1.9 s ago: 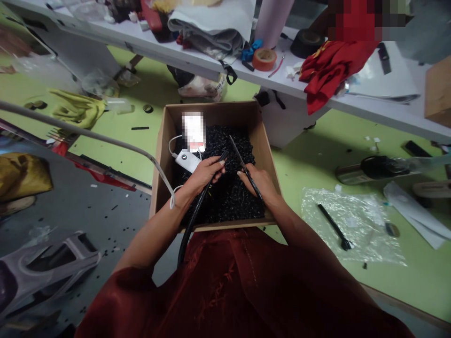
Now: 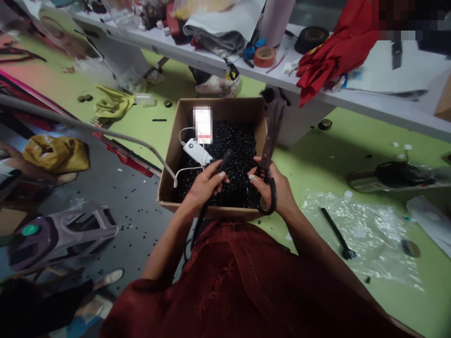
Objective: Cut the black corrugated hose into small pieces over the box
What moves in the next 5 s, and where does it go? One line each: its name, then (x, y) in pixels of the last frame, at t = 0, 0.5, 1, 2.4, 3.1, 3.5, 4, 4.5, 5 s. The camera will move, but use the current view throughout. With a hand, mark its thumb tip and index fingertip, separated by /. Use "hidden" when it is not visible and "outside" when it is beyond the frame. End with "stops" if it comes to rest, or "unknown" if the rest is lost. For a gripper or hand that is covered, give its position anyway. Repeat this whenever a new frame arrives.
large black-handled scissors: (268, 161) (260, 185) (258, 167) (238, 182) (241, 172) (244, 181) (244, 179) (244, 181) (245, 175)
long black corrugated hose: (204, 207) (216, 187) (210, 182) (206, 180) (205, 171) (207, 169) (209, 173) (210, 173) (206, 172)
left hand: (227, 174)/(226, 161) (231, 182)/(237, 172) (221, 177)/(225, 167) (217, 171)/(222, 161) (215, 166)/(218, 161) (216, 166)/(221, 159) (218, 169)/(224, 160) (220, 169)/(225, 162) (218, 163)/(220, 156)
right hand: (250, 176)/(253, 160) (251, 190)/(249, 180) (239, 178)/(248, 154) (232, 185)/(230, 180) (234, 180)/(233, 175) (234, 189)/(234, 174) (234, 182)/(233, 177) (239, 185)/(238, 183) (239, 181)/(238, 177)

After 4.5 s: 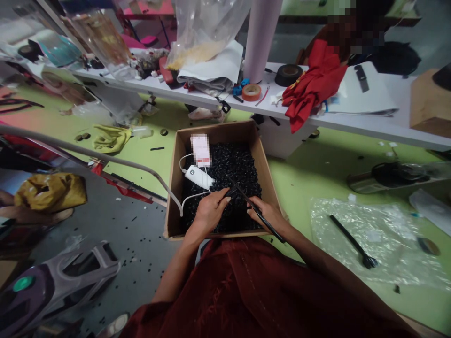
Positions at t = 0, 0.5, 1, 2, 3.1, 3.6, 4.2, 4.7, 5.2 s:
large black-handled scissors: (253, 206) (253, 199) (257, 199) (256, 200) (259, 193) (257, 187) (255, 189) (251, 191) (253, 188)
long black corrugated hose: (219, 203) (215, 204) (215, 211) (219, 209) (215, 211) (212, 214) stops
left hand: (228, 198)/(232, 189) (227, 194)/(227, 185) (231, 194)/(232, 184) (233, 179)/(237, 175) (233, 180)/(235, 174) (233, 181)/(236, 176) (232, 182)/(235, 177) (229, 182)/(233, 181) (229, 179)/(232, 179)
right hand: (249, 210)/(247, 209) (249, 206)/(245, 201) (250, 204)/(250, 194) (249, 205)/(248, 195) (252, 200)/(251, 188) (249, 195)/(249, 183) (251, 196)/(248, 191) (251, 196)/(247, 196) (249, 195)/(246, 191)

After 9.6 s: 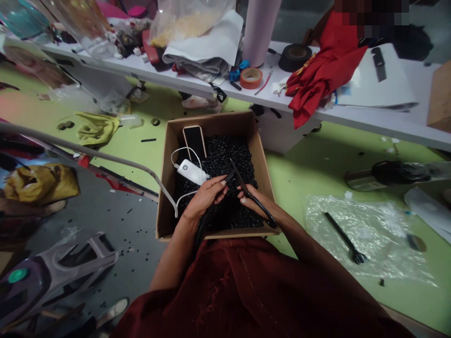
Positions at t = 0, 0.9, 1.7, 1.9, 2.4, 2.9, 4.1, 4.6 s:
large black-handled scissors: (247, 192) (247, 190) (247, 190) (246, 191) (246, 192) (246, 193) (256, 186) (262, 184)
long black corrugated hose: (206, 214) (205, 215) (207, 210) (208, 212) (206, 215) (204, 217) (236, 209) (242, 215)
left hand: (227, 182)/(233, 178) (227, 182)/(232, 183) (225, 178)/(226, 176) (226, 179)/(228, 173) (229, 183)/(234, 183) (228, 183)/(232, 186) (246, 203)/(238, 179) (250, 225)/(247, 203)
right hand: (241, 200)/(237, 190) (245, 197)/(243, 197) (241, 197)/(238, 191) (241, 200)/(237, 192) (240, 200)/(238, 194) (243, 200)/(242, 199) (254, 186)/(247, 188) (247, 196)/(251, 183)

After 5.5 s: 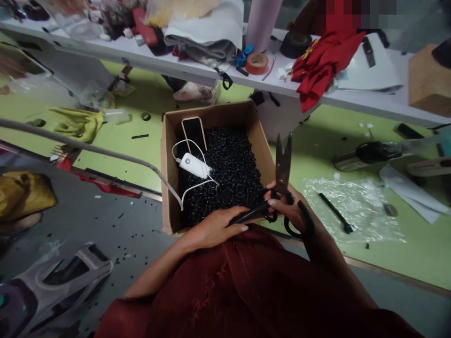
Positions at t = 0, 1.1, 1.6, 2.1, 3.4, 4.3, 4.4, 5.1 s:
large black-handled scissors: (282, 185) (266, 174) (258, 169) (252, 153) (254, 162) (250, 164) (247, 165) (244, 170)
long black corrugated hose: (248, 215) (256, 225) (274, 225) (280, 233) (239, 225) stops
short black hose piece: hidden hidden hidden hidden hidden (231, 160) (231, 158) (223, 155)
left hand: (247, 228)/(254, 215) (250, 229)/(249, 228) (269, 224)/(265, 225) (287, 222)/(286, 226) (232, 166)/(233, 169) (232, 157)/(230, 159) (231, 157)/(229, 160) (225, 158)/(222, 155)
right hand: (267, 202)/(268, 189) (257, 178)/(259, 173) (252, 178)/(252, 173) (244, 162)/(244, 157) (248, 170)/(248, 164) (244, 172)/(244, 163) (243, 174)/(243, 164) (239, 178)/(240, 167)

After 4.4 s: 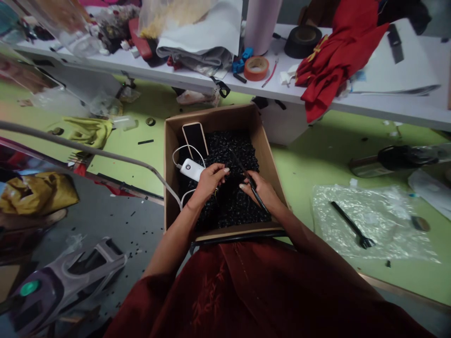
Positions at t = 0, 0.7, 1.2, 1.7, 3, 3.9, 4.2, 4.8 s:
left hand: (229, 169)/(227, 171) (223, 169)/(221, 165) (223, 170)/(223, 166) (226, 170)/(224, 166) (230, 169)/(226, 167) (230, 169)/(224, 167) (229, 168)/(223, 166) (237, 182)/(241, 179)
right hand: (242, 186)/(243, 174) (239, 190)/(240, 176) (237, 192)/(239, 178) (239, 189)/(240, 182) (238, 189)/(239, 184) (244, 189)/(244, 188) (244, 187)/(244, 186) (251, 179)/(251, 175)

